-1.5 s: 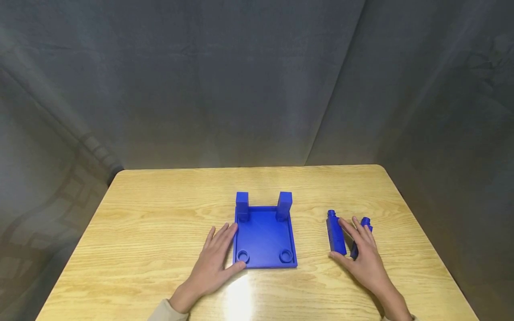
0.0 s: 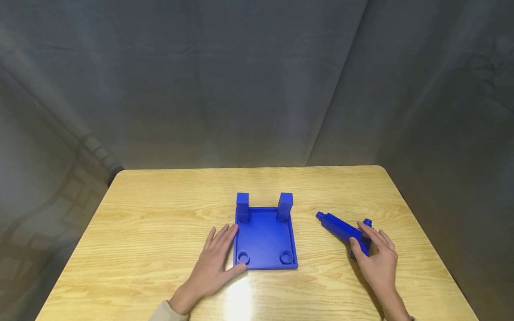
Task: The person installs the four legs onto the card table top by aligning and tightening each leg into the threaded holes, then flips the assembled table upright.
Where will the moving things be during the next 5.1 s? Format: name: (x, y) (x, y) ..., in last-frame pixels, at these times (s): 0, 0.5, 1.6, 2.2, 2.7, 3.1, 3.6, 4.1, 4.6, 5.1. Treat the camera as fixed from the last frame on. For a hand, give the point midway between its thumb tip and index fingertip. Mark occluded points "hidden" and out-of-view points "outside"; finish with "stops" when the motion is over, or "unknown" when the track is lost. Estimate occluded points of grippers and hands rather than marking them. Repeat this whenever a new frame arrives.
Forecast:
blue square table leg with threaded end: (342, 229) (344, 229) (336, 235) (312, 228) (277, 230) (260, 231) (253, 233) (247, 241) (244, 243) (243, 245)
right hand: (361, 234) (366, 231) (354, 224) (324, 216) (285, 218) (264, 219) (254, 221) (246, 232) (241, 238) (236, 243)

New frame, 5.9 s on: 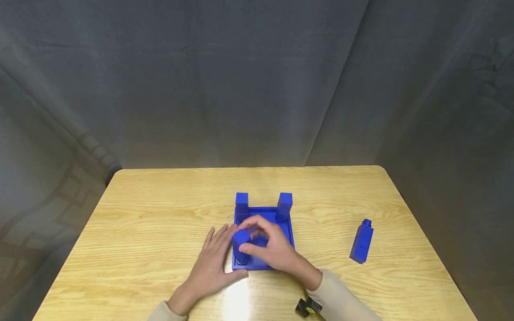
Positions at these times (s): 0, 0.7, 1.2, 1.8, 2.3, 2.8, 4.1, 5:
right hand: (241, 241) (241, 245) (235, 249) (236, 253) (241, 246) (240, 245) (245, 244) (239, 247)

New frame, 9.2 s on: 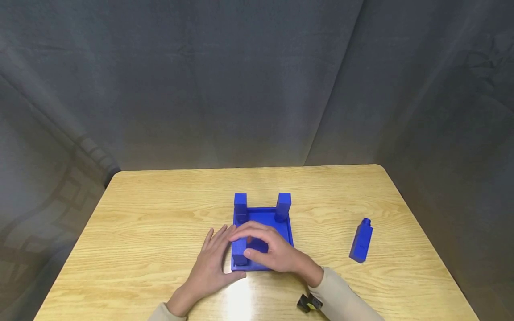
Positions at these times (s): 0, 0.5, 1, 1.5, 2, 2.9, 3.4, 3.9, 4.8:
blue square table leg with threaded end: (361, 241) (361, 241) (361, 241) (361, 241) (361, 241) (361, 241) (359, 238) (357, 234) (362, 229)
right hand: (239, 248) (240, 248) (240, 246) (276, 239) (335, 239) (374, 228) (370, 235) (368, 233) (384, 229)

